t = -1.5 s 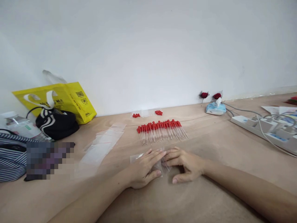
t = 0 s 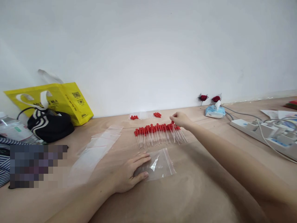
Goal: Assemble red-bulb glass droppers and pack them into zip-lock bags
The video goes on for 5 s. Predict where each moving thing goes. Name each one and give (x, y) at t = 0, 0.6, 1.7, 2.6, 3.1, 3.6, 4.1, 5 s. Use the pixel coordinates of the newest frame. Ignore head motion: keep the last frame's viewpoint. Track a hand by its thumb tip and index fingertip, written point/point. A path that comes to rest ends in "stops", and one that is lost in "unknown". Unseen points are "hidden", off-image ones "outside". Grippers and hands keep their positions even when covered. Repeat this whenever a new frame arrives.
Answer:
red-bulb glass dropper: (174, 130) (175, 146) (157, 162) stops
red-bulb glass dropper: hidden hidden (176, 131) (175, 142) (164, 152) (157, 159) stops
red-bulb glass dropper: hidden hidden hidden hidden hidden hidden (171, 133) (178, 141)
left hand: (147, 174)/(152, 160) (147, 173)/(151, 160) (143, 173)/(149, 163) (143, 174)/(147, 155) (144, 176)/(146, 155) (143, 175)/(148, 157) (143, 174)/(149, 163) (142, 174)/(148, 159)
right hand: (170, 119)/(172, 122) (178, 133)/(180, 138) (171, 122)/(173, 124) (182, 133)/(182, 135) (170, 145)/(172, 145) (171, 139)/(172, 144) (167, 125)/(167, 125) (183, 133)/(183, 133)

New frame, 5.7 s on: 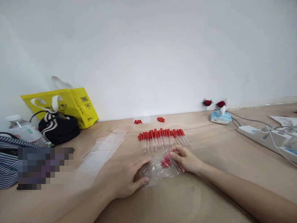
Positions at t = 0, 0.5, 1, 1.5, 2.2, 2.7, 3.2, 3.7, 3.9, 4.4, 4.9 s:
red-bulb glass dropper: hidden (184, 138) (185, 137) (185, 145) (171, 152) (163, 160) (162, 159) (162, 159) (162, 159) (162, 159) hidden
red-bulb glass dropper: hidden hidden hidden hidden hidden hidden hidden (181, 138) (181, 138) (184, 148) (174, 164)
left hand: (147, 180)/(151, 161) (147, 176)/(153, 167) (148, 179)/(153, 167) (148, 178)/(153, 166) (147, 178)/(152, 160) (147, 177)/(152, 160) (147, 174)/(155, 164) (148, 179)/(155, 164) (148, 179)/(155, 165) (148, 179)/(153, 161) (148, 180)/(152, 161)
right hand: (167, 153)/(170, 155) (180, 136)/(181, 138) (179, 129)/(180, 131) (190, 132)/(190, 136) (178, 143)/(181, 146) (166, 155)/(167, 158) (182, 133)/(183, 134) (176, 130)/(180, 130) (176, 130)/(178, 131) (188, 133)/(188, 135) (181, 156)/(182, 158)

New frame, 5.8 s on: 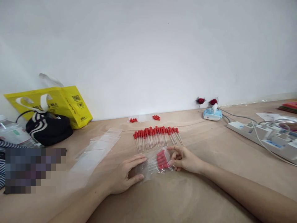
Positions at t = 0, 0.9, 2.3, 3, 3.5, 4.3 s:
clear zip-lock bag: (156, 164) (159, 169) (189, 133) hidden hidden (191, 134)
clear zip-lock bag: hidden hidden (94, 146) (155, 167) (157, 164) (156, 163)
red-bulb glass dropper: hidden hidden (179, 135) (178, 135) (178, 131) (171, 146)
left hand: (143, 176)/(149, 160) (143, 177)/(150, 165) (97, 145)/(99, 147) (149, 183)/(154, 163) (152, 173)/(156, 162) (148, 173)/(152, 161)
right hand: (168, 165)/(165, 153) (164, 155)/(172, 154) (196, 131)/(201, 134) (175, 131)/(179, 132) (176, 125)/(177, 128) (173, 138)/(176, 136)

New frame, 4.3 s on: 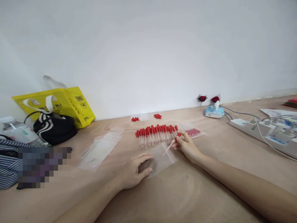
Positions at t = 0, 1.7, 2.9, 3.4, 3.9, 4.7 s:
red-bulb glass dropper: (173, 143) (161, 163) stops
red-bulb glass dropper: hidden (177, 129) (159, 159) (160, 161) stops
red-bulb glass dropper: hidden hidden (176, 134) (176, 133) (177, 136) (179, 141)
left hand: (151, 170)/(155, 159) (146, 174)/(152, 164) (146, 175)/(150, 161) (145, 172)/(152, 163) stops
right hand: (175, 136)/(177, 134) (174, 125)/(174, 121) (170, 158)/(169, 159) (175, 130)/(175, 129) unknown

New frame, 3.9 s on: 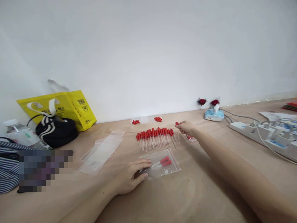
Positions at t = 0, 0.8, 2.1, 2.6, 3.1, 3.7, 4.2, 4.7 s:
red-bulb glass dropper: (177, 139) (180, 144) (161, 161) stops
red-bulb glass dropper: hidden (173, 137) (173, 137) (173, 137) (177, 140) (182, 143) (177, 146) (167, 154)

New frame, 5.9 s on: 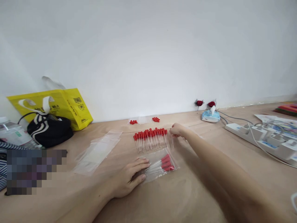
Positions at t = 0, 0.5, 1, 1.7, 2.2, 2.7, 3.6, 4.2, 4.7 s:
clear zip-lock bag: (160, 165) (160, 165) (159, 164) (159, 164) (158, 165) (160, 166) (179, 143) (189, 133) (189, 133)
clear zip-lock bag: hidden hidden hidden hidden hidden hidden (97, 149) (150, 163) (154, 166)
red-bulb glass dropper: (172, 138) (175, 144) (160, 156) (158, 158) hidden hidden hidden hidden hidden
left hand: (145, 176)/(152, 166) (144, 176)/(150, 162) (144, 177)/(149, 162) (145, 179)/(153, 167) (146, 180)/(153, 165) (147, 182)/(154, 166) (106, 151)/(104, 155) (145, 176)/(145, 161) (153, 182)/(157, 163)
right hand: (170, 135)/(168, 130) (177, 141)/(180, 136) (165, 152)/(167, 151) (163, 154)/(170, 157) (171, 167)/(177, 169) (167, 157)/(174, 159) unknown

